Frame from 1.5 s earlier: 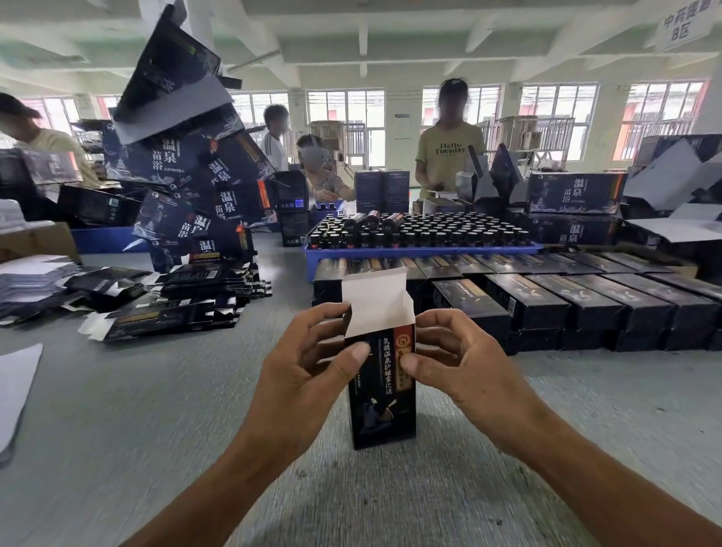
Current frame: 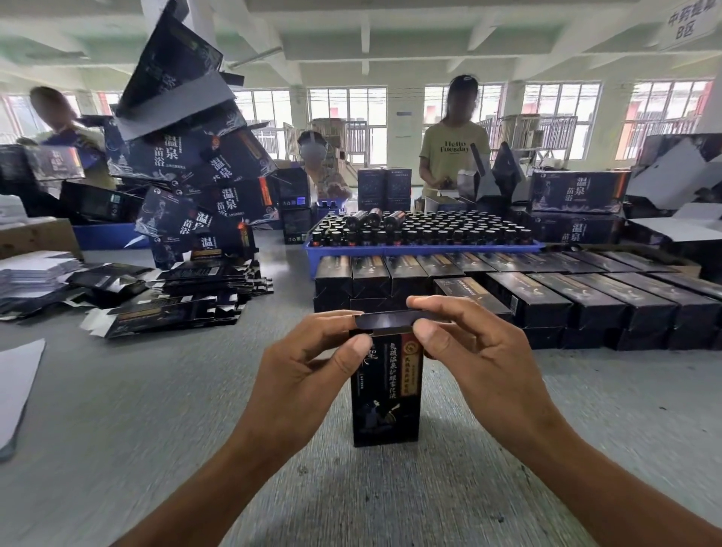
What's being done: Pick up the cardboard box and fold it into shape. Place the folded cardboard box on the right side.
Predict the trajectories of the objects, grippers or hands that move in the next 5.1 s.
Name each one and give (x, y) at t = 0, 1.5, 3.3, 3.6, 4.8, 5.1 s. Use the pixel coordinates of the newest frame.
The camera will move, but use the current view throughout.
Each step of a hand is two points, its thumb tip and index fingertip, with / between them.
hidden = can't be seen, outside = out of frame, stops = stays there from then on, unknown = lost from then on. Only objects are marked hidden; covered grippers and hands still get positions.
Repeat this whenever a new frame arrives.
black printed cardboard box: (386, 381) (412, 344) (427, 322) stops
left hand: (362, 345)/(373, 320) (361, 371)/(350, 321) unknown
right hand: (425, 329)/(412, 304) (421, 353)/(438, 279) unknown

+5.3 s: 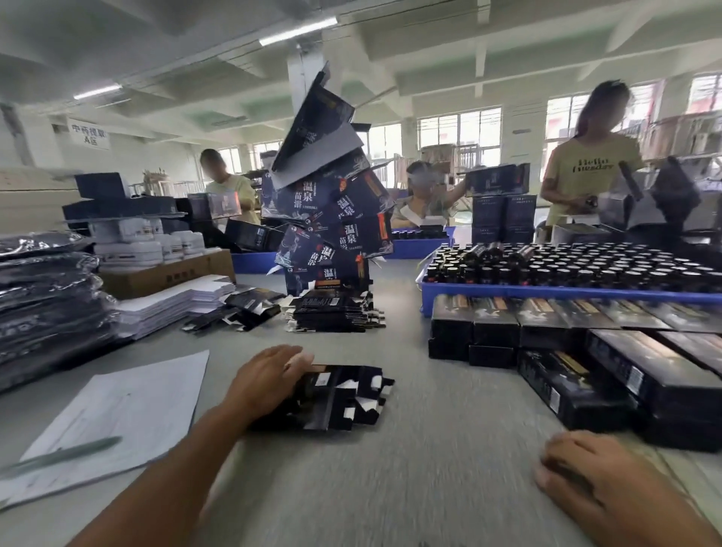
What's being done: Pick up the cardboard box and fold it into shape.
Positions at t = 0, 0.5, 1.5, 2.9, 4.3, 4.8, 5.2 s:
black printed cardboard box: hidden (282, 441) outside (471, 469) (502, 436) (494, 434) (489, 435)
stack of flat black box blanks: (316, 397) (310, 416) stops
left hand: (308, 355)/(303, 346) (318, 428)/(316, 383) outside outside/(511, 396) (535, 507)/(538, 408) (519, 494)/(523, 409) (495, 487)/(522, 409)
right hand: (526, 463)/(532, 460) (529, 463)/(531, 460) (536, 487)/(539, 483) (545, 474)/(539, 403) (550, 424)/(533, 374) (554, 422)/(540, 381) (548, 430)/(524, 396)

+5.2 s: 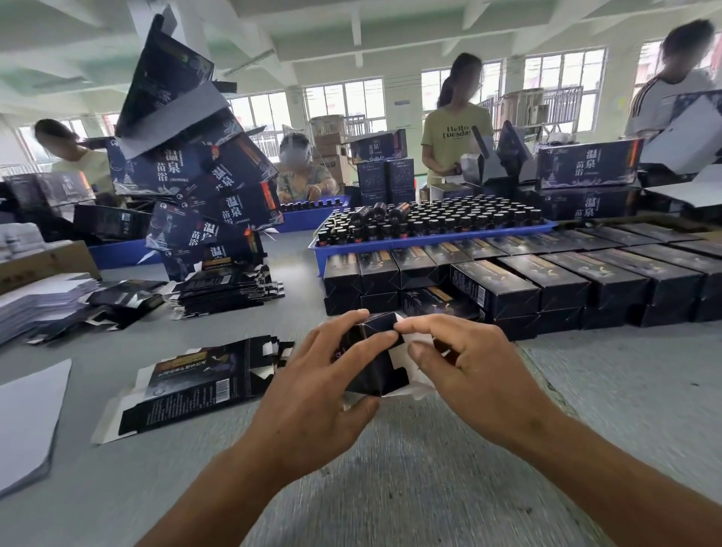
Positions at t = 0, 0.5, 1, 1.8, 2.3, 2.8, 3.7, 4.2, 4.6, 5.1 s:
black printed cardboard box: (367, 359) (353, 347) (358, 347) (369, 360) (371, 356) (383, 328) (385, 373) (382, 381) (372, 385) (378, 387)
left hand: (377, 400)/(391, 330) (375, 388)/(380, 324) (381, 387)/(389, 335) (398, 404)/(375, 309) (402, 408)/(373, 308) (403, 387)/(378, 301) (386, 366)/(358, 323) (359, 346)/(364, 309) (360, 342)/(369, 321) (361, 343)/(371, 322)
right hand: (411, 341)/(392, 319) (397, 359)/(384, 317) (396, 362)/(400, 330) (398, 349)/(394, 340) (399, 345)/(396, 329) (425, 317)/(424, 292) (404, 334)/(417, 323) (402, 336)/(405, 291) (418, 324)/(394, 313) (422, 314)/(411, 280)

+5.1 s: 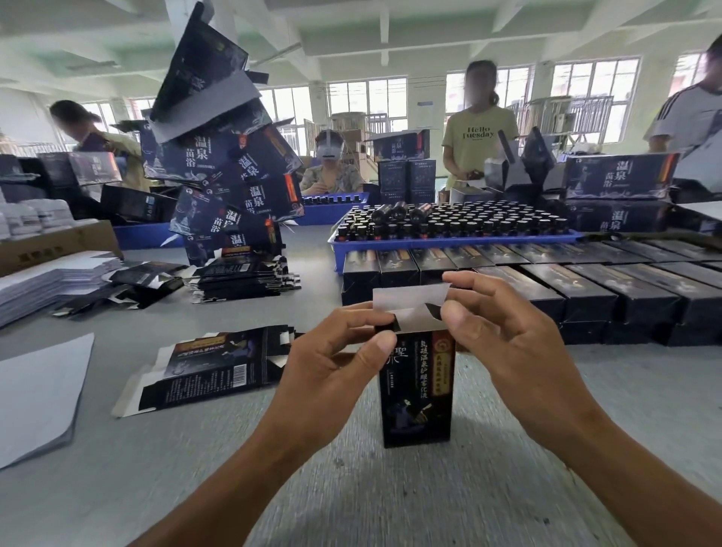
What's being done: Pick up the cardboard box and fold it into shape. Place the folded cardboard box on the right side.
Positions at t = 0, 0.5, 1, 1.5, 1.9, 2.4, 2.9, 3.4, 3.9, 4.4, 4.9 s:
black printed cardboard box: (416, 381) (417, 383) (417, 381) (413, 372) (395, 351) (455, 295) (460, 294) (476, 298) stops
black printed cardboard box: hidden hidden hidden hidden hidden hidden hidden hidden (198, 366) (227, 362) (316, 377)
left hand: (387, 339)/(398, 318) (387, 329)/(387, 320) (385, 334)/(396, 313) (407, 368)/(391, 298) (373, 345)/(359, 317) (385, 353)/(379, 334) (385, 357)/(386, 348) (387, 358)/(396, 358) (312, 330)/(312, 304) (255, 365)/(253, 324) (350, 391)/(330, 352)
right hand: (455, 313)/(444, 279) (445, 322)/(442, 313) (443, 328)/(438, 327) (433, 335)/(433, 304) (396, 411)/(380, 351) (450, 322)/(447, 291) (434, 328)/(437, 283) (415, 332)/(427, 335) (399, 381)/(372, 353) (407, 434)/(394, 430) (408, 411)/(384, 389)

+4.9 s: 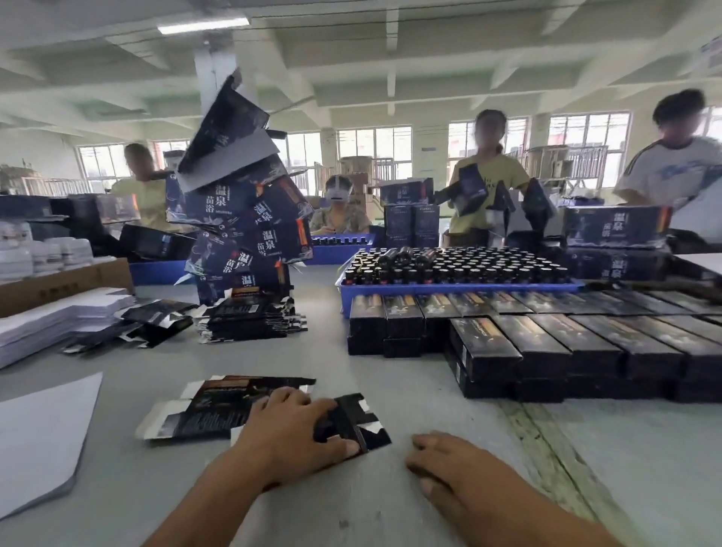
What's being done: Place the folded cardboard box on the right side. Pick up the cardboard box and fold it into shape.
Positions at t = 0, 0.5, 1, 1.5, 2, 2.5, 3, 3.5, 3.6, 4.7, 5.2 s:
black printed cardboard box: (322, 429) (379, 440) (389, 422) (400, 412) (401, 406) (399, 405) (399, 407) (402, 404) (408, 408) (425, 418) (420, 394)
left hand: (354, 444)/(335, 400) (424, 487)/(396, 377) (425, 470)/(401, 385) (424, 468)/(431, 384) (418, 458)/(426, 395) (409, 454)/(424, 380) (412, 454)/(426, 391) (413, 449)/(413, 363) (422, 446)/(415, 355) (433, 461)/(436, 366) (387, 376)/(372, 341)
right hand: (413, 468)/(389, 443) (442, 418)/(440, 396) (446, 414)/(450, 413) (443, 411)/(433, 371) (446, 402)/(450, 356) (438, 407)/(425, 372) (437, 421)/(432, 381) (442, 416)/(427, 390) (439, 406)/(436, 391) (427, 424)/(441, 356) (445, 464)/(432, 416)

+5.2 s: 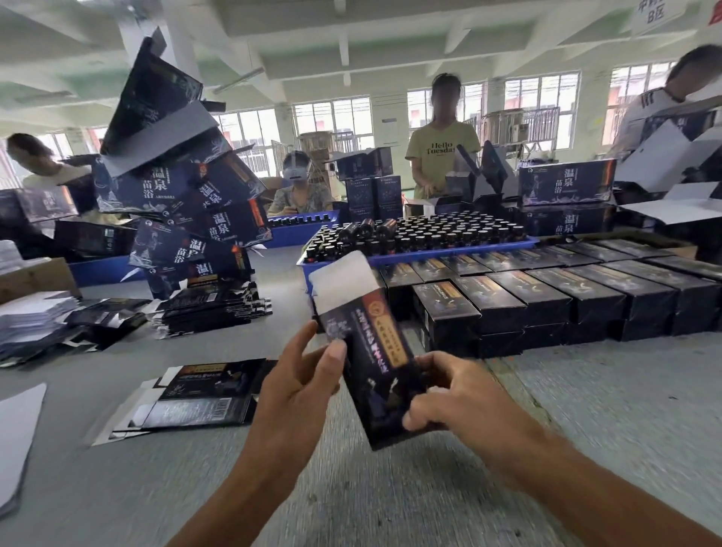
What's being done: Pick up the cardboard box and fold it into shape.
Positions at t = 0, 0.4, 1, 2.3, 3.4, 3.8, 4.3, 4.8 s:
black printed cardboard box: (372, 361) (390, 391) (387, 402) (390, 401) (390, 407) (392, 405) (393, 394) (369, 373)
left hand: (341, 347)/(326, 314) (373, 386)/(349, 317) (359, 365)/(369, 347) (358, 364)/(367, 328) (360, 358)/(373, 339) (364, 360)/(371, 339) (389, 408)/(355, 325) (367, 383)/(342, 336)
right hand: (406, 427)/(394, 382) (408, 360)/(414, 323) (413, 354)/(391, 328) (413, 353)/(402, 339) (415, 351)/(402, 346) (417, 347)/(404, 344) (420, 344)/(408, 322) (372, 424)/(362, 370)

